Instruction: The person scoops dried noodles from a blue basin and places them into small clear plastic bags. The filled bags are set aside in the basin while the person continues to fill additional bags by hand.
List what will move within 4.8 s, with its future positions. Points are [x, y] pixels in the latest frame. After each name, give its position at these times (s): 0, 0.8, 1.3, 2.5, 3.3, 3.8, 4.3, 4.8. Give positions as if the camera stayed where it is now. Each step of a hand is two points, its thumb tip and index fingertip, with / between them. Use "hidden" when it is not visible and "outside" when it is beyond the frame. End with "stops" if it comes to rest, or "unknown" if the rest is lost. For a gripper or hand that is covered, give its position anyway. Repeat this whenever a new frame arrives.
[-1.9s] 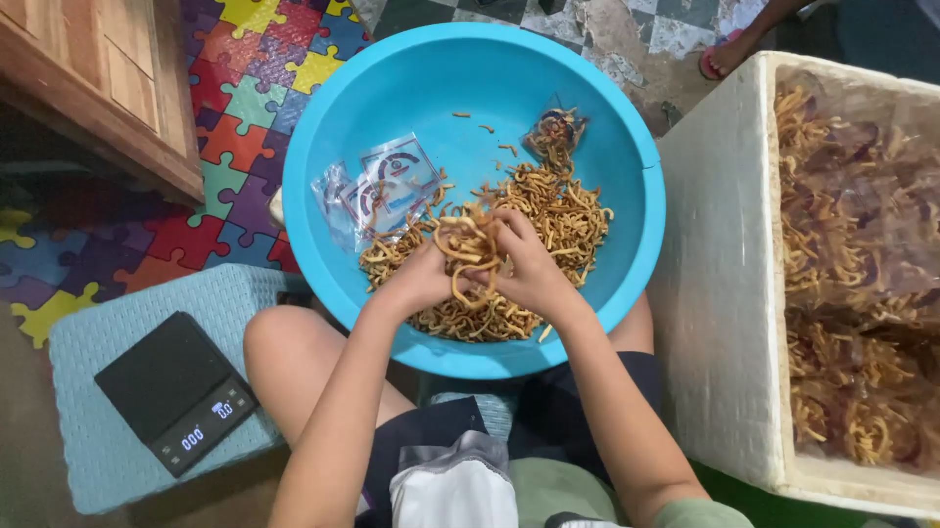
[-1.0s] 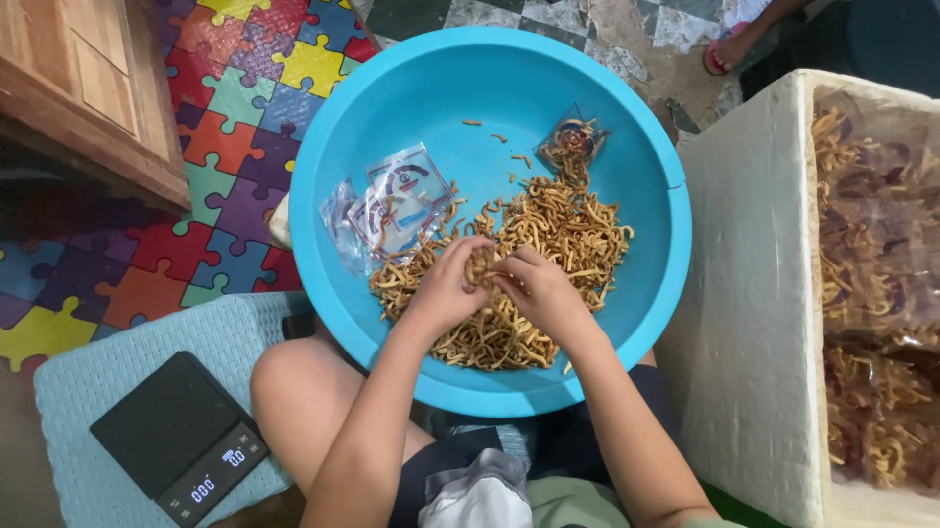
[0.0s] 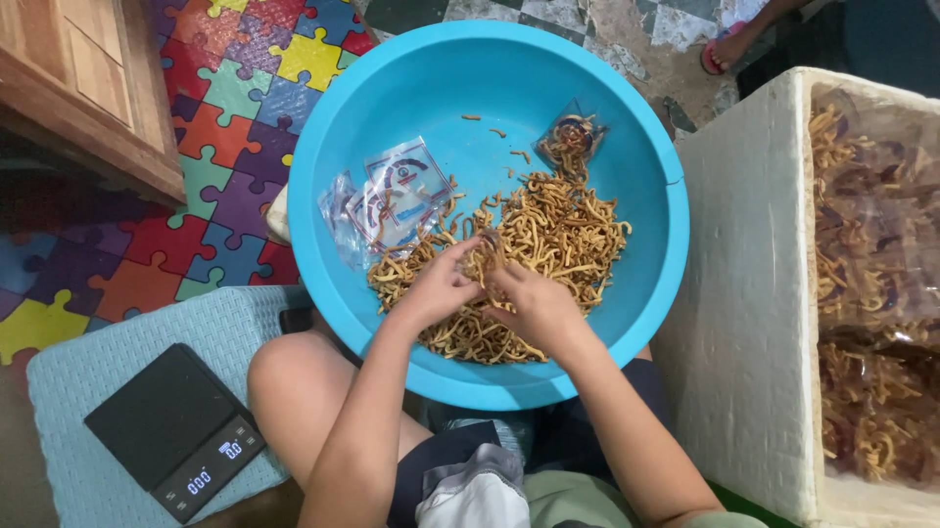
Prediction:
small clear plastic bag: [482, 270] [418, 217] [399, 198] [446, 232] [460, 250] [478, 255] stops
handful of dried noodles: hidden hidden hidden [521, 198] [466, 241] hidden hidden hidden
left hand: [477, 294]/[477, 244] [415, 242]/[388, 188] [407, 225]/[372, 181] [439, 257]/[431, 208] [458, 266]/[462, 213] [456, 268]/[473, 227] [456, 267]/[477, 233] [440, 219]/[439, 196]
right hand: [491, 314]/[492, 287] [489, 192]/[485, 184] [437, 232]/[459, 224] [522, 192]/[526, 173] [477, 241]/[470, 231] [499, 243]/[493, 237] [539, 285]/[541, 242] [509, 257]/[507, 265]

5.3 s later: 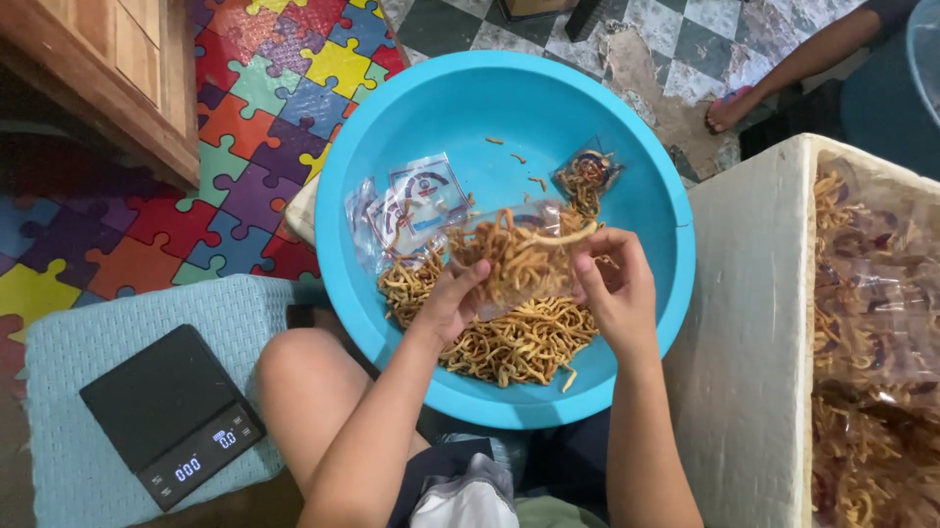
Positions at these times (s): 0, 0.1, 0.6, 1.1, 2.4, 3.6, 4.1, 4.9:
small clear plastic bag: [517, 258] [517, 260] [518, 270] [513, 295] [550, 184] [539, 166] stops
small clear plastic bag: hidden hidden hidden hidden [440, 175] [436, 179] [493, 250] [506, 311]
left hand: [498, 255]/[491, 262] [484, 246]/[494, 254] [501, 291]/[505, 264] [518, 308]/[530, 281] [421, 215]/[420, 211] [422, 220]/[420, 203] [438, 218]/[466, 240] [488, 288]/[471, 303]
right hand: [582, 256]/[591, 239] [580, 258]/[595, 221] [613, 259]/[617, 247] [547, 288]/[547, 277] [565, 186]/[561, 193] [478, 196]/[480, 191] [535, 281]/[531, 260] [522, 314]/[524, 328]

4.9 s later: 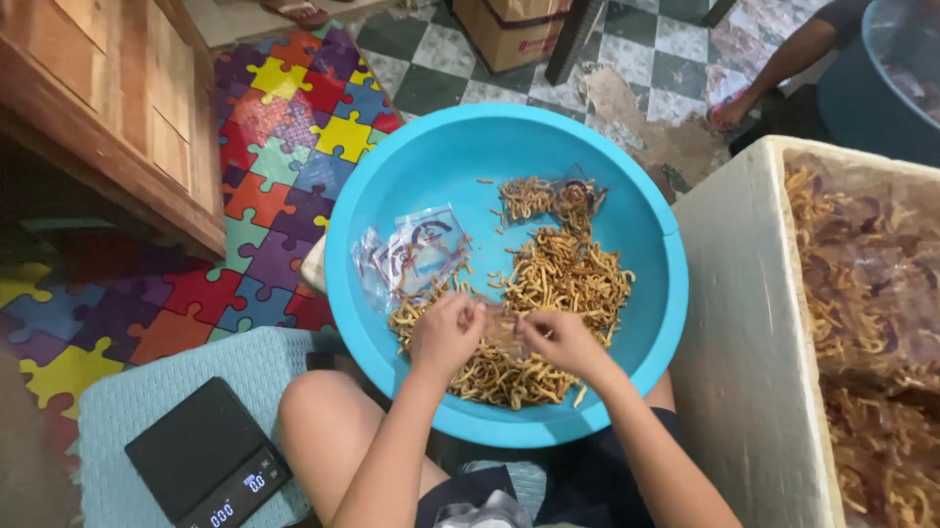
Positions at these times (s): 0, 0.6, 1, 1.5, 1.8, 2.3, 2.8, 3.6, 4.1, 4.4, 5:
small clear plastic bag: [499, 327] [504, 298] [476, 272] [410, 252] [428, 249] [440, 256] [450, 263] [483, 298] [496, 306] [488, 312] [497, 304]
handful of dried noodles: hidden hidden hidden hidden hidden hidden hidden [570, 265] [523, 278] [494, 292] [498, 299]
left hand: [482, 309]/[469, 325] [504, 350]/[538, 314] [454, 296]/[466, 255] [388, 287]/[376, 237] [411, 276]/[405, 229] [424, 284]/[423, 239] [435, 282]/[435, 246] [473, 323]/[482, 284] [486, 327]/[492, 284] [487, 335]/[494, 314] [499, 321]/[490, 298]
right hand: [518, 331]/[523, 344] [509, 326]/[491, 313] [515, 326]/[490, 317] [422, 334]/[451, 311] [446, 388]/[441, 345] [445, 399]/[447, 362] [460, 407]/[438, 368] [553, 284]/[559, 262] [503, 298]/[518, 266] [487, 316]/[494, 291] [523, 289]/[527, 261]

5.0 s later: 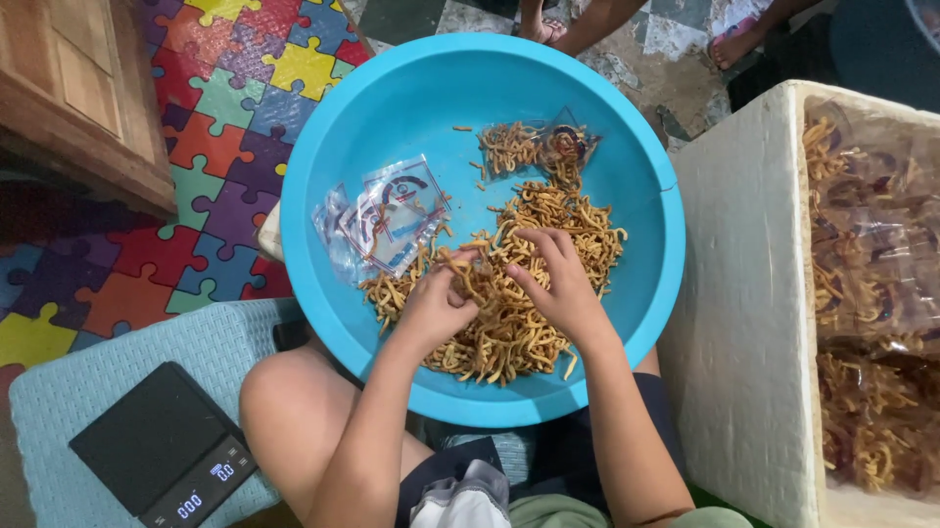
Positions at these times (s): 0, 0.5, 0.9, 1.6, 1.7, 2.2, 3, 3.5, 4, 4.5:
small clear plastic bag: [479, 287] [472, 297] [473, 284] [427, 245] [431, 245] [436, 245] [444, 250] [475, 269] [465, 280] [476, 276]
left hand: [481, 304]/[472, 275] [472, 312]/[479, 280] [469, 312]/[482, 256] [434, 268]/[421, 225] [430, 264]/[418, 221] [431, 262]/[423, 215] [432, 267]/[427, 221] [462, 294]/[467, 241] [476, 283]/[473, 241] [455, 287]/[480, 249]
right hand: [508, 267]/[513, 234] [466, 296]/[457, 283] [481, 291]/[485, 288] [482, 285]/[479, 282] [453, 325]/[454, 321] [415, 339]/[427, 313] [473, 307]/[464, 295] [502, 245]/[497, 227] [481, 294]/[462, 285] [499, 262]/[496, 236]

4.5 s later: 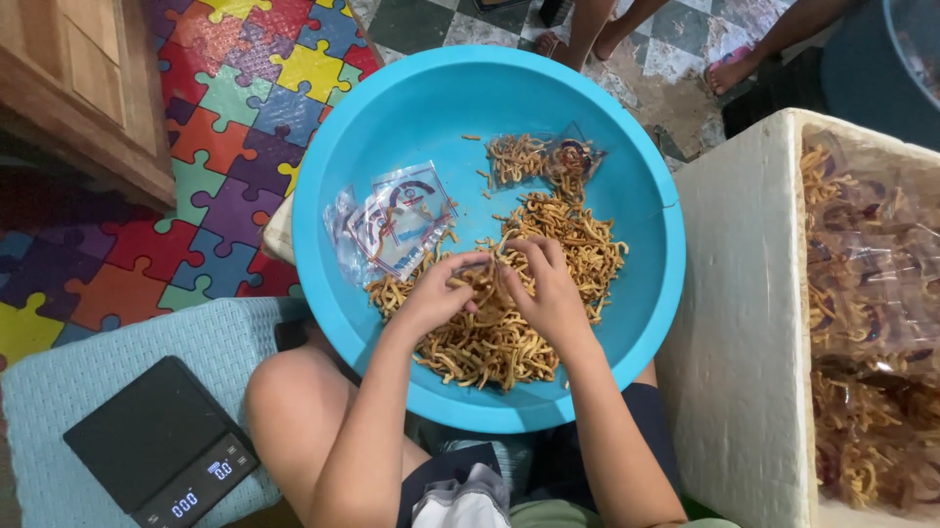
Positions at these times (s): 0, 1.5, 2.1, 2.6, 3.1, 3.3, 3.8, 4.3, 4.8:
small clear plastic bag: [485, 283] [508, 273] [505, 287] [505, 292] [507, 303] [517, 299] [503, 286] [486, 270] [507, 217]
left hand: [463, 293]/[489, 257] [489, 286]/[495, 257] [494, 289]/[504, 272] [522, 294]/[520, 266] [511, 284]/[510, 281] [511, 296]/[528, 277] [491, 289]/[495, 256] [472, 278]/[481, 256] [427, 239]/[424, 235]
right hand: [508, 270]/[507, 244] [576, 256]/[558, 258] [536, 296]/[542, 254] [520, 310]/[522, 269] [523, 299]/[519, 261] [548, 281]/[541, 266] [526, 296]/[523, 254] [561, 255]/[539, 250] [528, 208]/[527, 223]

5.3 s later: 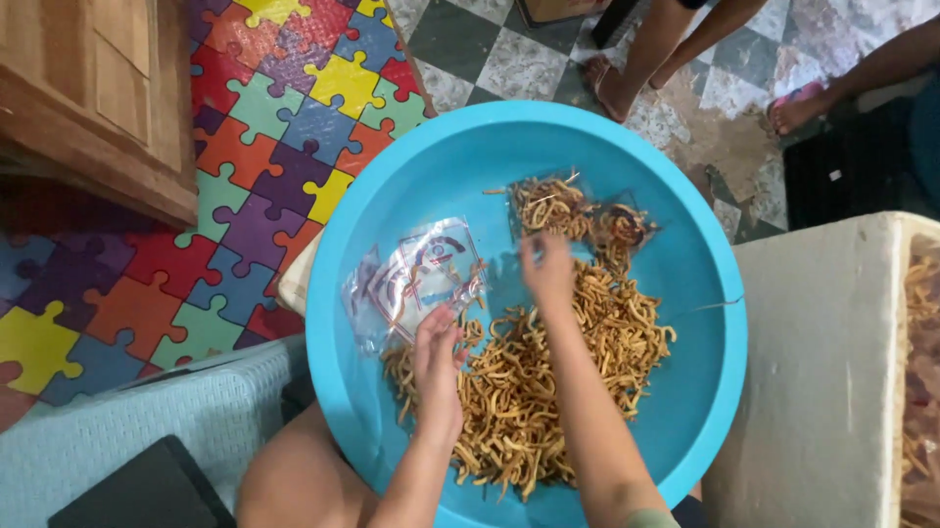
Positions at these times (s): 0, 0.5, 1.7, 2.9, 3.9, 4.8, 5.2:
small clear plastic bag: [441, 264] [492, 303] [494, 350] [524, 409] [474, 366] [483, 362] [484, 450]
small clear plastic bag: hidden [487, 307] [385, 372] [446, 379] stops
left hand: [452, 329]/[447, 309] [436, 317]/[448, 307] [327, 346]/[340, 354] [513, 422]/[531, 415] [445, 373]/[466, 341] [469, 377]/[482, 341] [450, 452]/[471, 389]
right hand: [522, 244]/[526, 248] [510, 320]/[532, 333] [499, 355]/[511, 371] [540, 393]/[542, 394] [470, 463]/[472, 405] [499, 452]/[487, 422] [474, 451]/[484, 426]

